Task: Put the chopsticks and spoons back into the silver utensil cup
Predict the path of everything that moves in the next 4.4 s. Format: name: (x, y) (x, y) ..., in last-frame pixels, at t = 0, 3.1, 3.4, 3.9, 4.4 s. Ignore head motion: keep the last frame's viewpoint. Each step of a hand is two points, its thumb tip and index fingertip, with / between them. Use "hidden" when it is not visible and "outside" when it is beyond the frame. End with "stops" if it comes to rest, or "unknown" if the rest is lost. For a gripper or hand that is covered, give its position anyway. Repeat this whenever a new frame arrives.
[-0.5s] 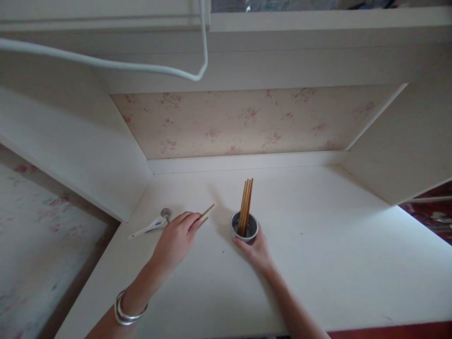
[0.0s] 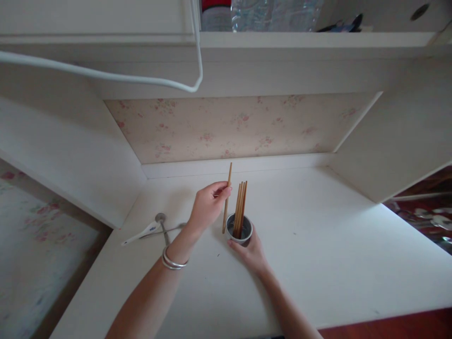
wooden chopstick: (227, 198) (232, 206) (233, 208) (230, 207) (229, 208)
wooden chopstick: hidden (228, 204) (257, 199) (242, 205) (238, 207)
left hand: (231, 188)/(232, 184) (242, 247)/(236, 220) (242, 250)/(235, 221) stops
right hand: (230, 241)/(241, 218) (232, 206)/(229, 198) (254, 204)/(280, 180) (240, 215)/(236, 207) (240, 221)/(239, 209)

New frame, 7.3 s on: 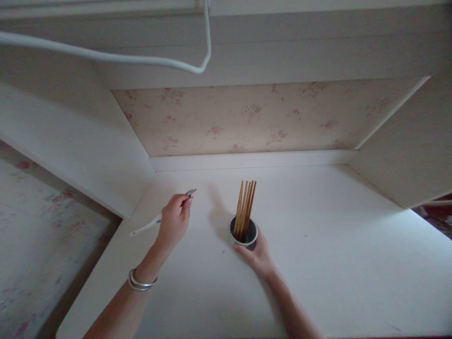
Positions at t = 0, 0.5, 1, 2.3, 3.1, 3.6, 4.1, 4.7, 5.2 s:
white ceramic spoon: (148, 227) (148, 227) (148, 227) (148, 227) (148, 227) (148, 227) (148, 227) (161, 221) (163, 219)
slim metal spoon: (189, 193) (224, 202) (232, 211) (227, 212) stops
round metal spoon: (169, 222) (169, 222) (169, 222) (167, 221) (191, 232) (253, 215) (249, 221) stops
left hand: (190, 201)/(192, 200) (225, 203)/(227, 202) (233, 218)/(233, 216) (244, 250)/(238, 226) unknown

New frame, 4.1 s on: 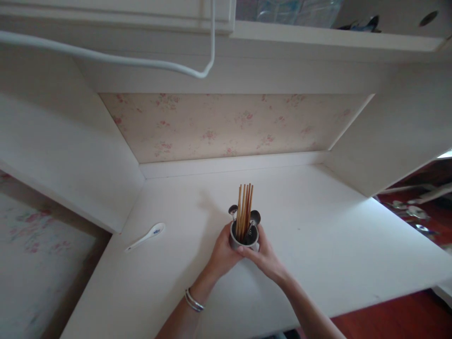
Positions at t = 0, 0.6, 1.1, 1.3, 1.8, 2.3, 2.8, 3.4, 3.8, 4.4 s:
silver perforated utensil cup: (244, 238) (245, 239) (247, 239) (246, 238) (250, 240) (250, 241) (271, 218) (293, 203) stops
white ceramic spoon: (148, 235) (160, 231) (160, 230) (177, 224) (245, 223) (246, 236) (271, 216) (299, 198) stops
slim metal spoon: (234, 213) (233, 214) (234, 215) (234, 215) (236, 211) (236, 215) (264, 195) (293, 180) stops
round metal spoon: (254, 220) (253, 222) (255, 221) (254, 222) (257, 222) (258, 222) (284, 204) (310, 191) stops
bunch of wooden chopsticks: (244, 211) (244, 213) (245, 212) (245, 212) (249, 203) (249, 207) (277, 189) (304, 179) stops
left hand: (254, 248)/(244, 226) (168, 226)/(170, 224) (157, 227)/(155, 233) (176, 215)/(174, 220) (242, 217)/(240, 217) (236, 231)/(233, 229) (228, 238)/(225, 243) (229, 241)/(226, 245) stops
right hand: (241, 245)/(245, 222) (238, 250)/(244, 229) (238, 251)/(244, 227) (238, 251)/(245, 227) (238, 251)/(245, 226) (239, 252)/(245, 229) (262, 225)/(269, 211) (288, 205)/(297, 196) (287, 207)/(295, 198) (298, 227)/(306, 223)

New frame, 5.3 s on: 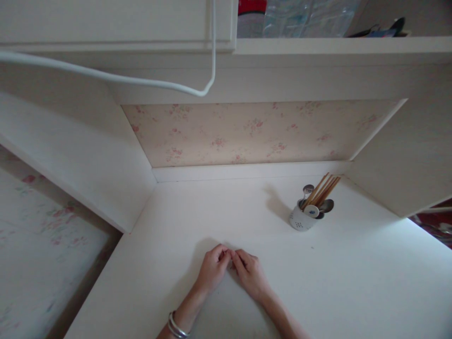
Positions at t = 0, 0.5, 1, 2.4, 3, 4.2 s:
white ceramic spoon: (311, 211) (311, 211) (311, 211) (311, 211) (311, 211) (302, 212)
slim metal spoon: (308, 191) (308, 191) (308, 191) (308, 191) (308, 191) (296, 194)
round metal spoon: (326, 206) (326, 206) (326, 206) (326, 206) (326, 206) (315, 208)
bunch of wooden chopsticks: (321, 191) (321, 191) (321, 191) (321, 191) (321, 191) (309, 192)
right hand: (232, 254)/(230, 265) (233, 254)/(230, 265) (232, 254)/(229, 266) (232, 254)/(230, 266) (232, 255)/(230, 266) (289, 222)/(295, 213)

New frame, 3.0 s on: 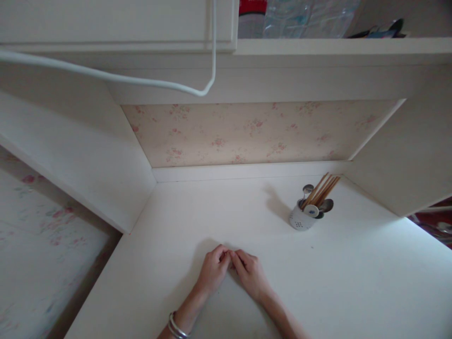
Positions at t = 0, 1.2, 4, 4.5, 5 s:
silver perforated utensil cup: (302, 218) (297, 220) (248, 303) stops
white ceramic spoon: (311, 211) (303, 211) (179, 190) stops
slim metal spoon: (307, 191) (296, 194) hidden hidden hidden
round metal spoon: (326, 205) (315, 207) (184, 197) stops
bunch of wooden chopsticks: (321, 191) (309, 192) (189, 209) (188, 207) hidden
right hand: (232, 254)/(230, 266) (289, 221)/(295, 213) (258, 290)/(243, 287) stops

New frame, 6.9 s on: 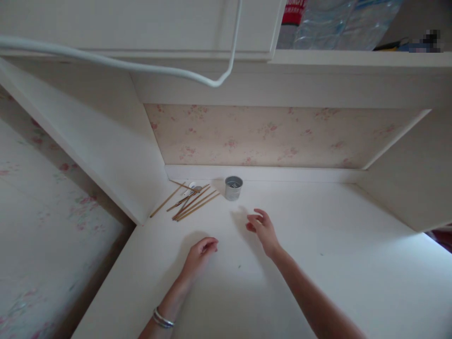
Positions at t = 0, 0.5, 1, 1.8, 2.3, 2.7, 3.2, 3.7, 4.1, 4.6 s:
left hand: (216, 243)/(218, 243) (254, 248)/(248, 268) (252, 250)/(249, 270) stops
right hand: (248, 215)/(253, 211) (249, 257)/(248, 273) stops

